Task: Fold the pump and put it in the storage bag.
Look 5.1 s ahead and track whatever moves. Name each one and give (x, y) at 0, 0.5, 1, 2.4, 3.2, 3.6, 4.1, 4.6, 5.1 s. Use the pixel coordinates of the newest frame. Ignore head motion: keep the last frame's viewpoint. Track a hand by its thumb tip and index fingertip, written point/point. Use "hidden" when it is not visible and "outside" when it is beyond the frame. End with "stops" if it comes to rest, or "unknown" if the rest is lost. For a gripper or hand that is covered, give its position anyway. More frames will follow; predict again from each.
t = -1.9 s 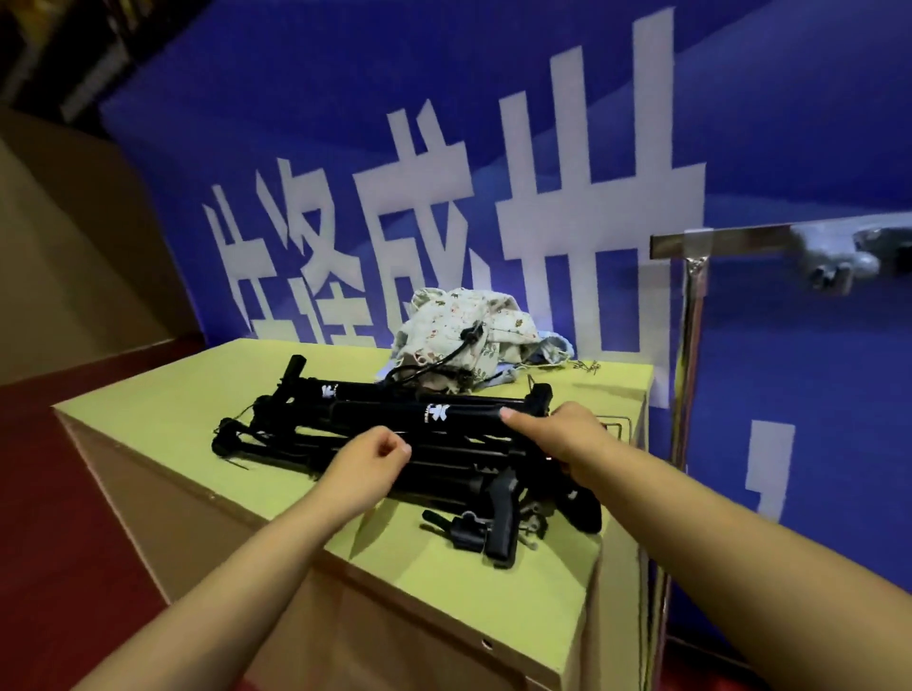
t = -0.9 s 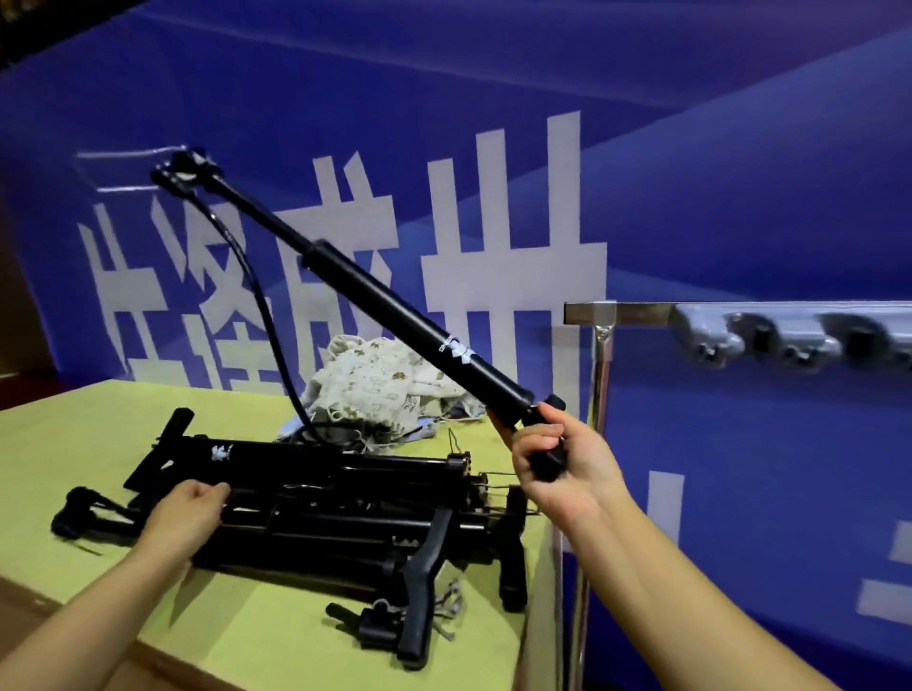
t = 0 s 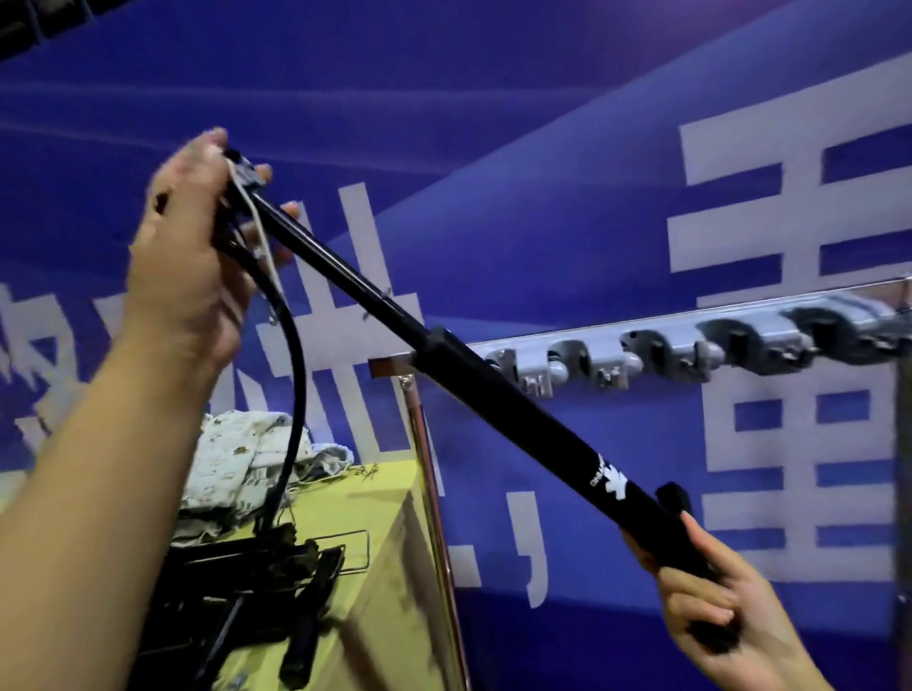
black hand pump with hose: (484, 388) (599, 392) (564, 452) (637, 479) (674, 537) (642, 601) (580, 619) outside (563, 672)
left hand: (216, 154)/(243, 153) (457, 169)/(481, 130) (516, 303)/(519, 272) (561, 558)/(567, 620) (585, 587)/(584, 643) (580, 520)/(589, 560) (614, 545)/(639, 577) (484, 527)/(496, 517) (476, 570)/(488, 555)

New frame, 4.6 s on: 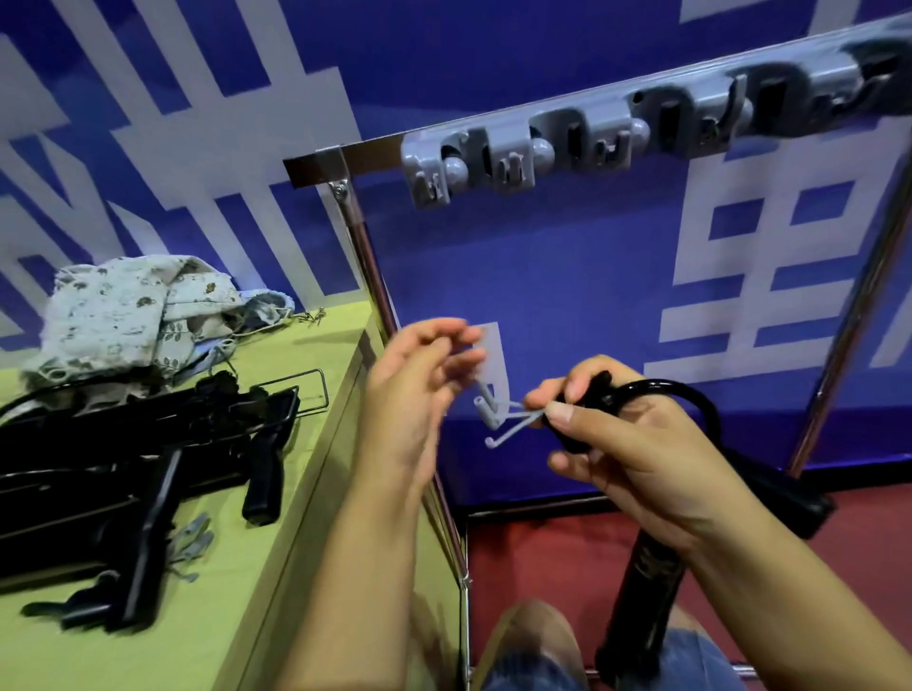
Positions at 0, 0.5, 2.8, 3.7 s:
black hand pump with hose: (663, 549) (688, 477) (524, 329) (681, 433)
small metal inflation needle: hidden hidden (311, 313) (416, 340)
left hand: (459, 344)/(473, 329) (457, 384)/(470, 367) (307, 294)/(307, 302) (441, 400)/(428, 366)
right hand: (555, 412)/(574, 398) (526, 377)/(547, 367) (435, 332)/(433, 333) (461, 318)/(464, 332)

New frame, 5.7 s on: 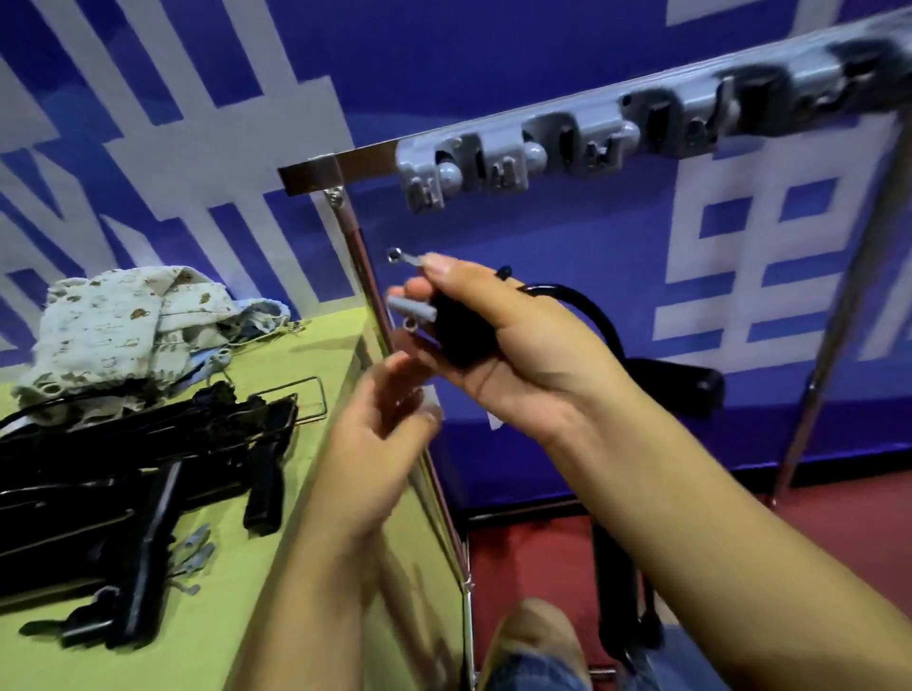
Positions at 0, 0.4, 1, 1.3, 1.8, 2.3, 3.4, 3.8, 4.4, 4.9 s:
black hand pump with hose: (620, 477) (573, 426) (560, 440) (528, 389) (535, 314) (582, 254) hidden hidden (805, 175) (819, 229)
white animal-print drawstring bag: (125, 325) (125, 325) (125, 325) (125, 325) (125, 325) (125, 325) (148, 310) (260, 349) (524, 441) (564, 496)
small metal inflation needle: (395, 255) (433, 165) (313, 264) (416, 328) hidden hidden hidden hidden hidden hidden
right hand: (419, 270)/(420, 271) (446, 199)/(431, 212) (649, 316)/(581, 295) (577, 349)/(619, 289) (494, 314)/(521, 286) (525, 230)/(566, 203) unknown

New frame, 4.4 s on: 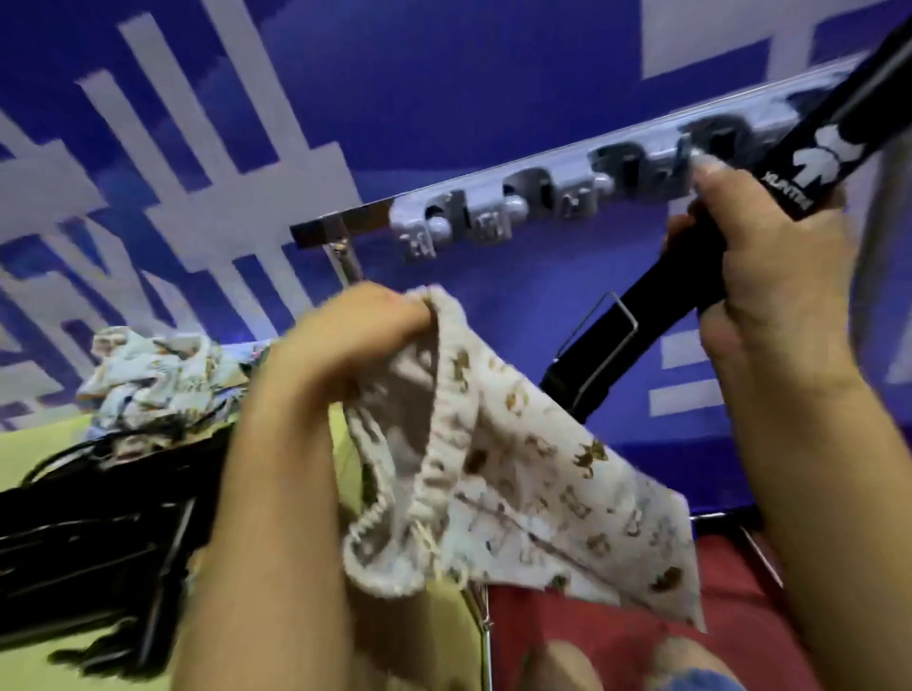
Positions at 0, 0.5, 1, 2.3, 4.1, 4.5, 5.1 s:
black hand pump with hose: (741, 228) (756, 277) (683, 309) (629, 384) hidden hidden (485, 467)
white animal-print drawstring bag: (513, 477) (553, 533) (571, 560) (597, 499) (526, 516) (538, 500) (502, 503)
left hand: (447, 312)/(442, 355) (544, 393)/(542, 427) (507, 346)/(520, 362) (475, 407)/(475, 412) unknown
right hand: (698, 156)/(737, 149) (722, 204)/(739, 217) (608, 273)/(648, 272) (591, 294)/(598, 315) (577, 406)/(582, 417) (645, 328)/(644, 338) (629, 311)/(590, 289)

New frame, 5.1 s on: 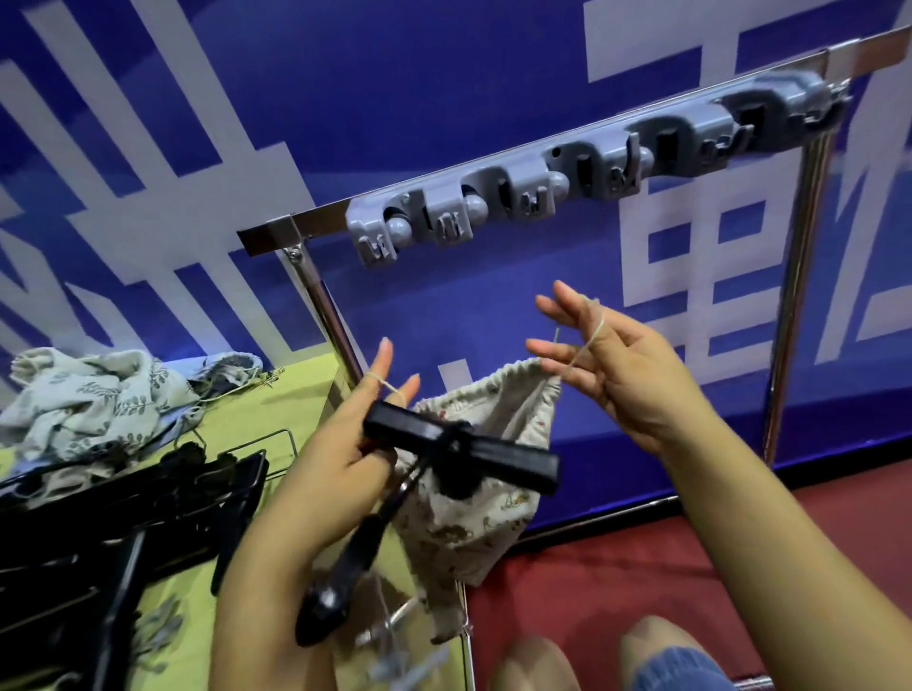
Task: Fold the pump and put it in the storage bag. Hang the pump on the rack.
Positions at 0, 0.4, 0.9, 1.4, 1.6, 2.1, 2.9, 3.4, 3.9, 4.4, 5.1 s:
black hand pump with hose: (459, 470) (487, 416) (507, 395) (505, 416) (480, 471) (461, 428) (421, 401) (455, 406) hidden hidden (453, 458)
black hand pump with hose: (71, 502) (71, 502) (71, 502) (71, 502) (71, 502) (71, 502) (71, 502) (71, 502) (71, 502) outside outside
white animal-print drawstring bag: (477, 506) (501, 502) (540, 525) (516, 518) (531, 549) (500, 493) (444, 497) (480, 474) (470, 527) stops
left hand: (384, 396)/(357, 336) (323, 378)/(265, 332) (268, 400)/(294, 394) (286, 406)/(308, 455) (299, 357)/(302, 344) (370, 279)/(380, 276) (328, 245)/(323, 264) unknown
right hand: (592, 305)/(552, 285) (615, 281)/(550, 297) (700, 330)/(658, 316) (737, 318)/(690, 336) (643, 316)/(616, 312) (353, 275)/(359, 262) (360, 210)/(354, 229) (369, 243)/(376, 230) (131, 462)/(173, 417) (55, 488)/(99, 479) (45, 398)/(81, 415)

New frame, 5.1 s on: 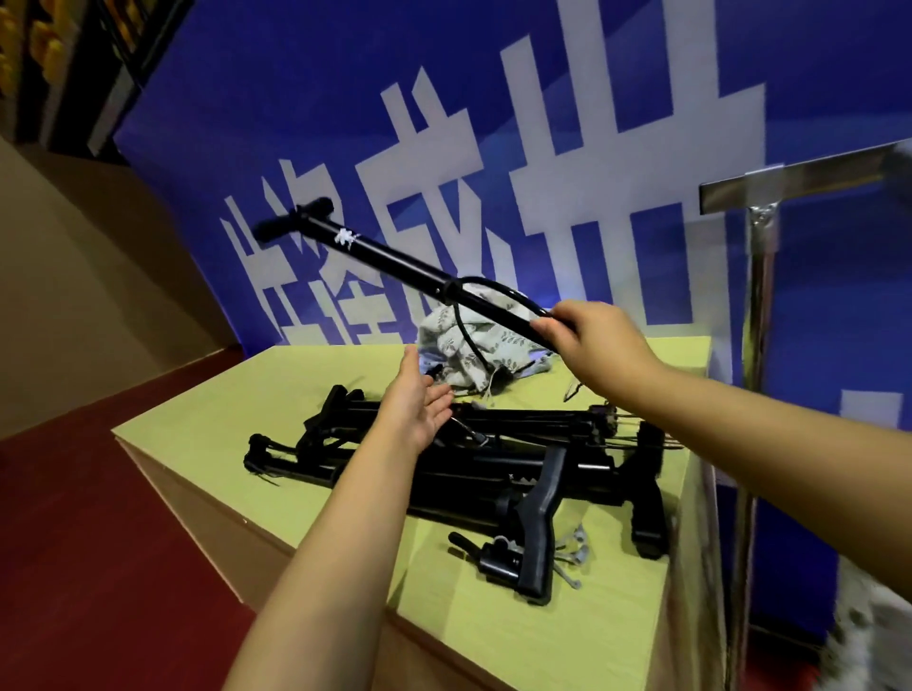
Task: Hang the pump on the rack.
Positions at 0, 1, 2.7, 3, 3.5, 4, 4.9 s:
black hand pump with hose: (428, 278) outside hidden hidden hidden hidden hidden
left hand: (419, 347)/(435, 381) (606, 59)/(581, 83) outside outside unknown
right hand: (532, 313)/(544, 334) (863, 176)/(825, 223) outside outside outside unknown

